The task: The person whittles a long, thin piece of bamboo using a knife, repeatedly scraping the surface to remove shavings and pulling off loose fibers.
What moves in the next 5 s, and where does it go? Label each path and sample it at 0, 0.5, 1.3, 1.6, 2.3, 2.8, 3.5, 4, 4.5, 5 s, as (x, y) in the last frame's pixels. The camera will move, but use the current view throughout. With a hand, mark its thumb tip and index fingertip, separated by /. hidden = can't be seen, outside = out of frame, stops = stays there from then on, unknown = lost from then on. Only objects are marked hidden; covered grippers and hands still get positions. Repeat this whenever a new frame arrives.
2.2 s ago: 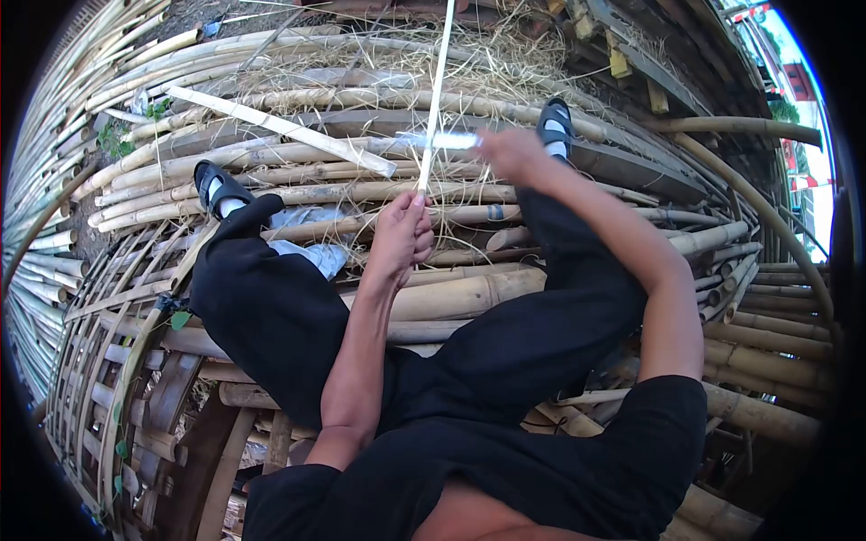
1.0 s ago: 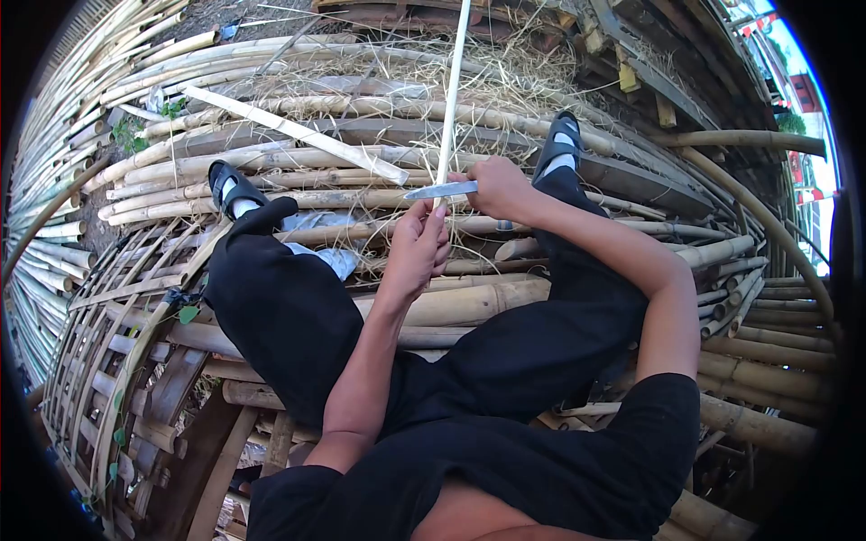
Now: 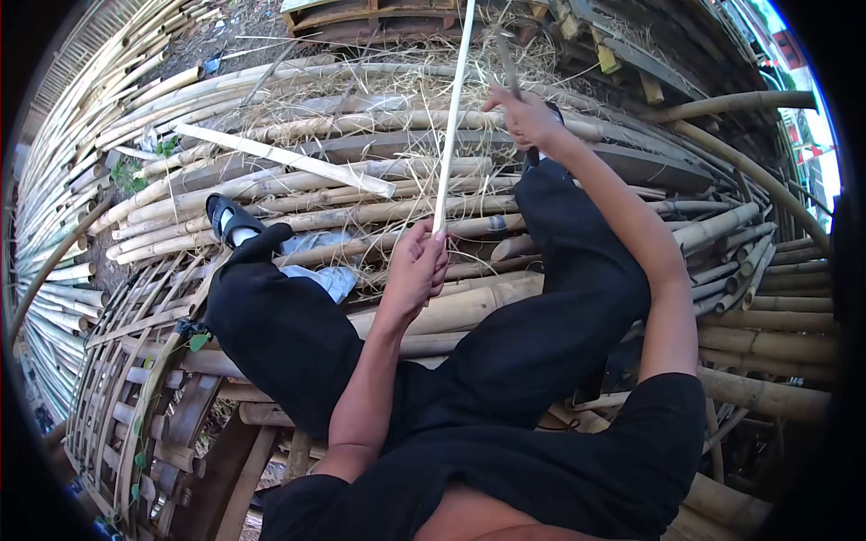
long thin bamboo strip: (449, 135) (458, 124) (409, 131) (410, 136) (414, 140) (409, 143) (444, 141) (411, 142) (431, 143) (422, 144)
steel knife with dark handle: (513, 84) (482, 103) (428, 184) (427, 182) (436, 187) (423, 201) (532, 114) (422, 179) (474, 93) (451, 137)
left hand: (445, 230)/(451, 232) (438, 217)/(444, 224) (409, 206)/(418, 210) (416, 207)/(422, 212) (417, 211)/(424, 216) (417, 211)/(419, 223) (433, 226)/(440, 226) (410, 212)/(420, 213) (420, 228)/(425, 230) (417, 230)/(420, 233)
right hand: (495, 81)/(493, 110) (450, 109)/(458, 124) (440, 184)/(451, 182) (442, 167)/(448, 166) (460, 183)/(470, 183) (444, 190)/(450, 188) (515, 106)/(530, 122) (441, 185)/(451, 175) (486, 106)/(498, 111) (476, 131)/(485, 127)

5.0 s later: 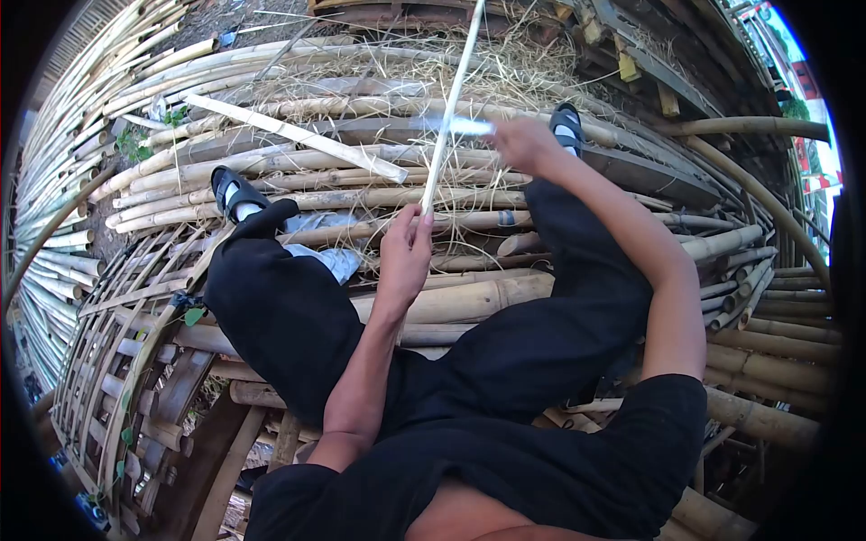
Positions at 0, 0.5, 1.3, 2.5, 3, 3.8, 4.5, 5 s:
long thin bamboo strip: (444, 131) (462, 137) (454, 135) (443, 116) (443, 128) (462, 141) (456, 143) (478, 149)
steel knife with dark handle: (471, 127) (485, 131) (591, 66) (462, 128) (468, 130) (465, 153) (479, 152) (527, 79)
left hand: (432, 217)/(433, 220) (438, 223)/(441, 224) (433, 223)/(436, 230) (436, 180)/(456, 192) (449, 190)/(457, 202) (463, 200)/(471, 211) (457, 201)/(467, 211) (474, 214)/(479, 227)
right hand: (498, 124)/(506, 121) (505, 137)/(513, 139) (595, 55)/(581, 76) (485, 129)/(494, 128) (478, 122)/(492, 125) (492, 151)/(503, 148) (499, 151)/(508, 153) (536, 90)/(545, 92)

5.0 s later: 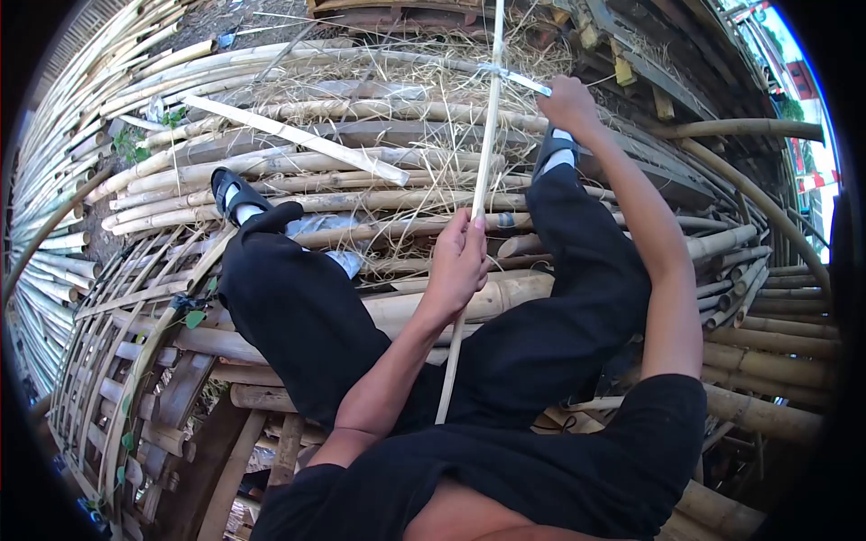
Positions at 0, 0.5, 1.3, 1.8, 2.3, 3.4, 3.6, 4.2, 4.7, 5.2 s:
long thin bamboo strip: (486, 151) (475, 145) (473, 137) (464, 135) (468, 142) (494, 156) (484, 154) (487, 162) (463, 142) (451, 135)
steel knife with dark handle: (529, 84) (485, 152) (487, 146) (465, 166) (484, 115) (517, 129) (515, 133) (512, 123) (459, 151) (440, 196)
left hand: (482, 214)/(486, 228) (478, 210)/(483, 223) (471, 213)/(476, 221) (465, 215)/(467, 223) (468, 212)/(473, 220) (473, 254)/(479, 266) (469, 246)/(478, 261) (464, 229)/(492, 253) (439, 225)/(434, 232) (425, 217)/(418, 227)
right hand: (538, 95)/(547, 97) (513, 135)/(520, 132) (509, 136)/(515, 134) (498, 149)/(505, 146) (512, 122)/(520, 119) (497, 103)/(497, 122) (491, 112)/(493, 128) (487, 106)/(482, 124) (475, 157)/(490, 162) (460, 198)/(475, 195)

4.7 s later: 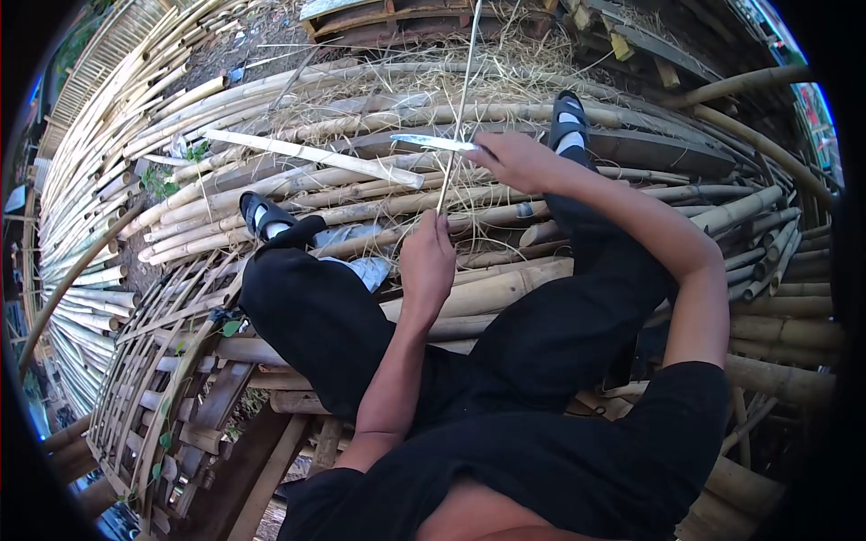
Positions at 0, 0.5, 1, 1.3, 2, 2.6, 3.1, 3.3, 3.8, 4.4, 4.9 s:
long thin bamboo strip: (456, 135) (445, 131) (461, 138) (462, 146) (479, 152) (435, 128) (446, 121) (451, 122) (463, 129) (425, 124) (426, 125)
steel knife with dark handle: (455, 145) (445, 190) (495, 113) (497, 105) (553, 72) (470, 123) (460, 109) (469, 106) (480, 85) (437, 162) (429, 190)
left hand: (445, 216)/(442, 224) (432, 211)/(428, 222) (440, 228)/(435, 232) (436, 240)/(432, 244) (431, 265)/(427, 268) (434, 224)/(432, 231) (446, 209)/(446, 206) (457, 213)/(467, 223) (466, 218)/(474, 245) (428, 204)/(432, 222) (419, 206)/(420, 216)
right hand: (469, 148)/(487, 151) (462, 189)/(478, 185) (514, 120)/(520, 125) (512, 123)/(512, 121) (558, 85)/(563, 89) (466, 141)/(489, 147) (435, 125)/(440, 140) (443, 116)/(447, 132) (461, 97)/(454, 115) (452, 168)/(465, 163) (446, 188)/(460, 180)

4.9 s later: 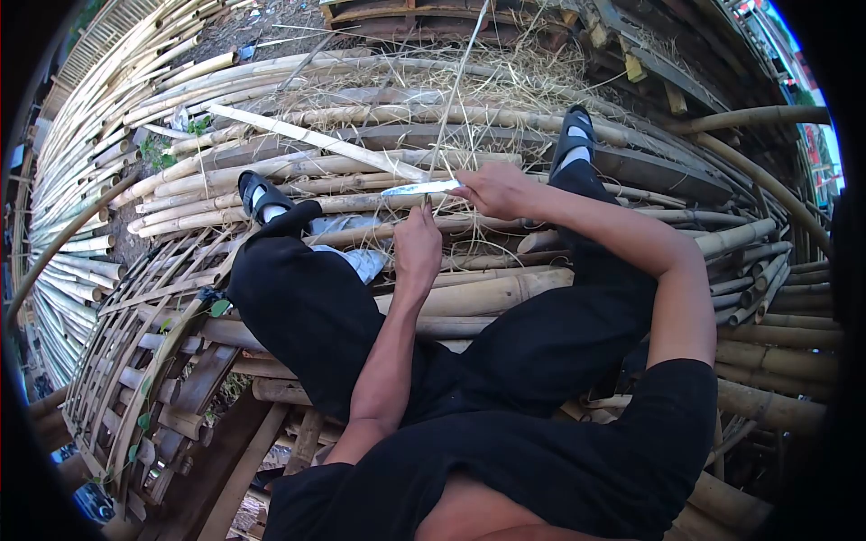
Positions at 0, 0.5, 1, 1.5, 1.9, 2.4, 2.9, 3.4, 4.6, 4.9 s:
long thin bamboo strip: (444, 122) (448, 128) (456, 130) (477, 139) (473, 145) (471, 146) (455, 138) (454, 137) (484, 155) (487, 159)
steel knife with dark handle: (440, 187) (555, 75) (455, 178) (535, 84) (536, 79) (621, 78) (500, 133) (448, 187) (529, 102) (540, 88)
left hand: (429, 202)/(427, 212) (434, 213)/(434, 228) (438, 208)/(436, 224) (447, 220)/(443, 236) (440, 240)/(435, 249) (418, 260)/(415, 271) (438, 234)/(437, 260) (442, 222)/(439, 250) (452, 252)/(441, 276) (452, 256)/(439, 282)
right hand: (457, 186)/(471, 180) (555, 87)/(561, 94) (473, 177)/(485, 172) (542, 95)/(547, 103) (539, 103)/(542, 102) (617, 94)/(617, 95) (519, 137)/(526, 143) (472, 189)/(484, 184) (533, 117)/(539, 125) (544, 102)/(549, 109)

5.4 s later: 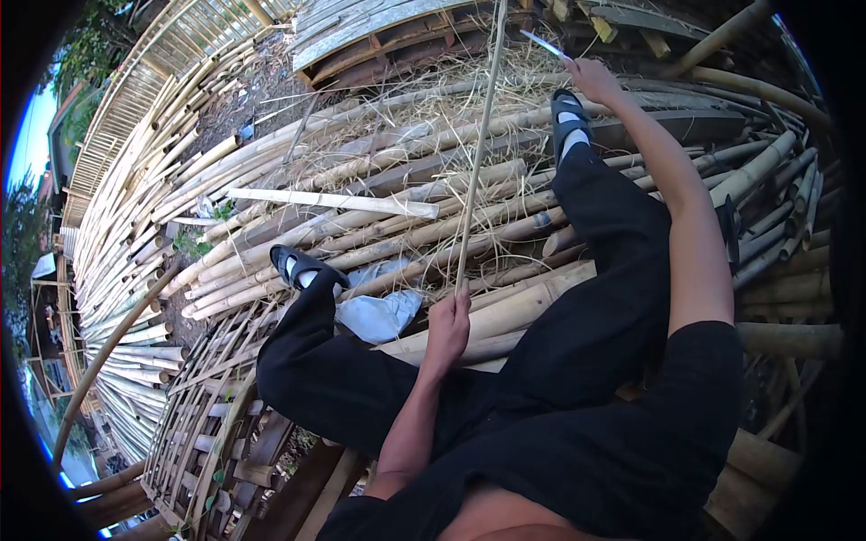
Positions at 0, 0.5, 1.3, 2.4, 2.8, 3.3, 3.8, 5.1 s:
long thin bamboo strip: (475, 179) (492, 171) (457, 165) (444, 164) (446, 180) (456, 178) (457, 175) (440, 174)
steel knife with dark handle: (556, 53) (516, 94) (464, 85) (444, 218) (466, 174) (474, 159) (473, 170) (456, 209)
left hand: (464, 284)/(462, 308) (478, 264)/(484, 295) (469, 221)/(479, 234) (446, 247)/(444, 244) (441, 256)/(439, 254) (447, 265)/(444, 261) (450, 265)/(448, 263) (444, 251)/(441, 261)
right hand: (556, 62)/(565, 67) (492, 84)/(494, 103) (438, 102)/(468, 123) (461, 218)/(483, 213) (474, 177)/(494, 176) (484, 163)/(493, 162) (494, 158)/(501, 156) (466, 209)/(486, 201)

